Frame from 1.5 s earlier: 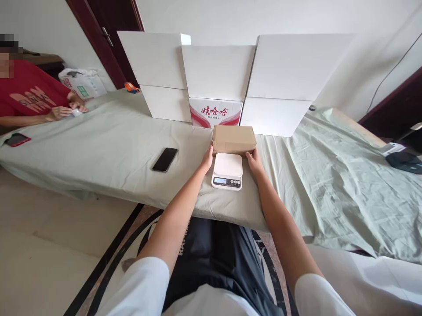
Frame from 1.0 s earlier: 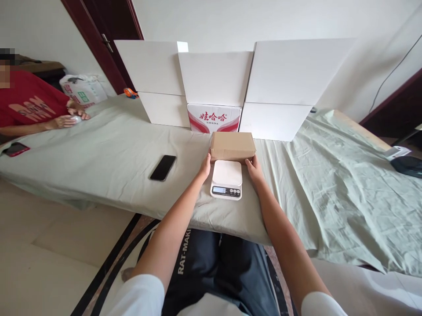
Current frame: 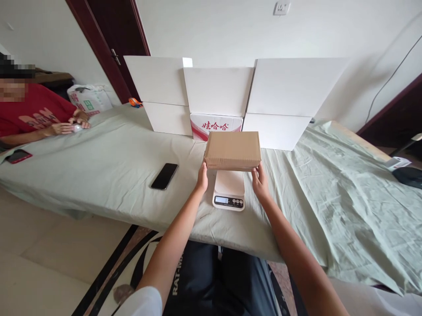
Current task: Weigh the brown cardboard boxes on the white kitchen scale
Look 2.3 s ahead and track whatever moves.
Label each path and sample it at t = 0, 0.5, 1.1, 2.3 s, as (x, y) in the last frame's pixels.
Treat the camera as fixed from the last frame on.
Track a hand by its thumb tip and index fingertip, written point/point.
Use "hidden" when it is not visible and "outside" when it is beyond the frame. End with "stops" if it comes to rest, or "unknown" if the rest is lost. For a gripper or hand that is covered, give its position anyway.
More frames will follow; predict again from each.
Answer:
brown cardboard box: (232, 150) (234, 165) stops
left hand: (203, 160)/(209, 153) (199, 172)/(209, 169) (182, 169)/(187, 161) (195, 168)/(198, 172)
right hand: (252, 167)/(251, 156) (254, 182)/(253, 172) (272, 182)/(275, 171) (262, 180)/(259, 184)

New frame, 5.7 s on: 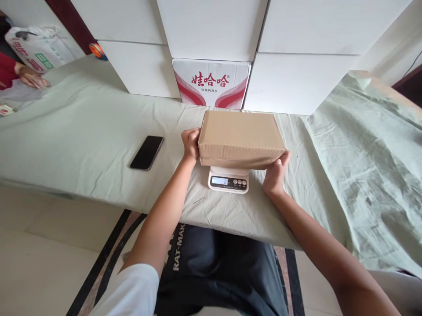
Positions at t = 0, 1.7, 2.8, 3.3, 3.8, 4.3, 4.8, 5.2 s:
brown cardboard box: (241, 139) (242, 138) (242, 138) (242, 138) (242, 138) (253, 112) (239, 116) (239, 117)
left hand: (201, 124)/(190, 141) (179, 117)/(179, 136) unknown
right hand: (277, 159)/(273, 155) (277, 149)/(282, 153) (276, 150)/(280, 152) (275, 150)/(280, 152) (277, 149)/(276, 153) (288, 133)/(270, 132) (271, 124)/(255, 122) (269, 128)/(262, 122)

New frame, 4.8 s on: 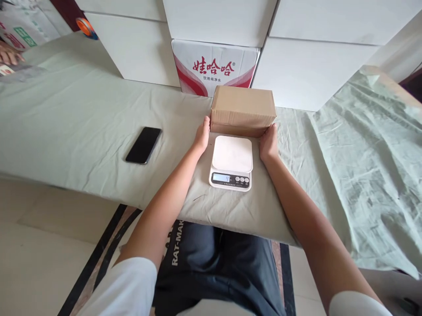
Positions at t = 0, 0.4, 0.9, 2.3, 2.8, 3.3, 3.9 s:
brown cardboard box: (243, 110) (243, 110) (243, 110) (243, 110) (243, 111) (244, 134) (243, 135)
left hand: (205, 111)/(218, 113) (202, 111)/(211, 109) (201, 110)/(209, 109) (200, 111)/(209, 109) (203, 109)/(215, 112) (193, 106)/(189, 131) (174, 106)/(179, 129)

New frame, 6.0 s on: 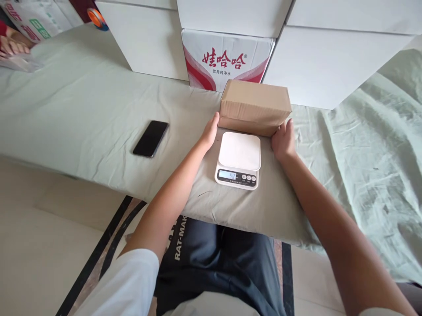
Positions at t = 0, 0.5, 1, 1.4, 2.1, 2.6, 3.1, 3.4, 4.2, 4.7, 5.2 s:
brown cardboard box: (255, 107) (254, 107) (254, 107) (263, 110) (255, 130) stops
right hand: (293, 116)/(271, 116) (290, 124)/(285, 123) (284, 125)/(273, 125) (288, 139)/(297, 125) (270, 166)/(289, 150) (277, 164)/(291, 153) (296, 155)/(307, 153) (293, 154)/(304, 152) (292, 149)/(303, 150) stops

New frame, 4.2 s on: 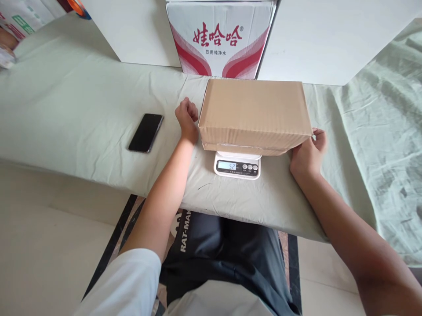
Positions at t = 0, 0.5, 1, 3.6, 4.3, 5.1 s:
brown cardboard box: (254, 116) (254, 116) (254, 116) (260, 72) (255, 118) (254, 119)
left hand: (185, 88)/(185, 115) (187, 91)/(185, 116) (189, 94)/(189, 116) (203, 84)/(214, 88) (198, 93)/(192, 118) (180, 86)/(186, 117)
right hand: (298, 134)/(310, 134) (298, 132)/(310, 134) (301, 134)/(310, 132) (291, 112)/(295, 110) (289, 150)/(295, 136) (311, 136)/(320, 132)

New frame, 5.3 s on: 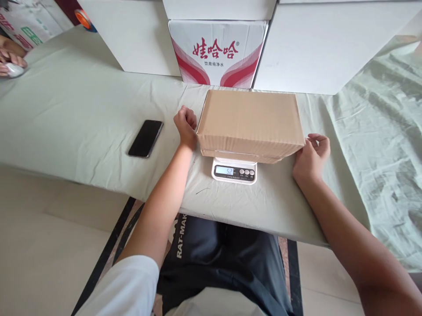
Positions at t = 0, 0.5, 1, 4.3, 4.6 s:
brown cardboard box: (250, 126) (250, 126) (250, 126) (262, 115) (254, 123)
left hand: (177, 94)/(184, 121) (186, 99)/(186, 124) (191, 98)/(188, 125) (195, 96)/(196, 119) (199, 100)/(192, 123)
right hand: (300, 143)/(310, 138) (302, 136)/(309, 138) (301, 138)/(308, 138) (278, 149)/(297, 127) (270, 158)/(289, 131)

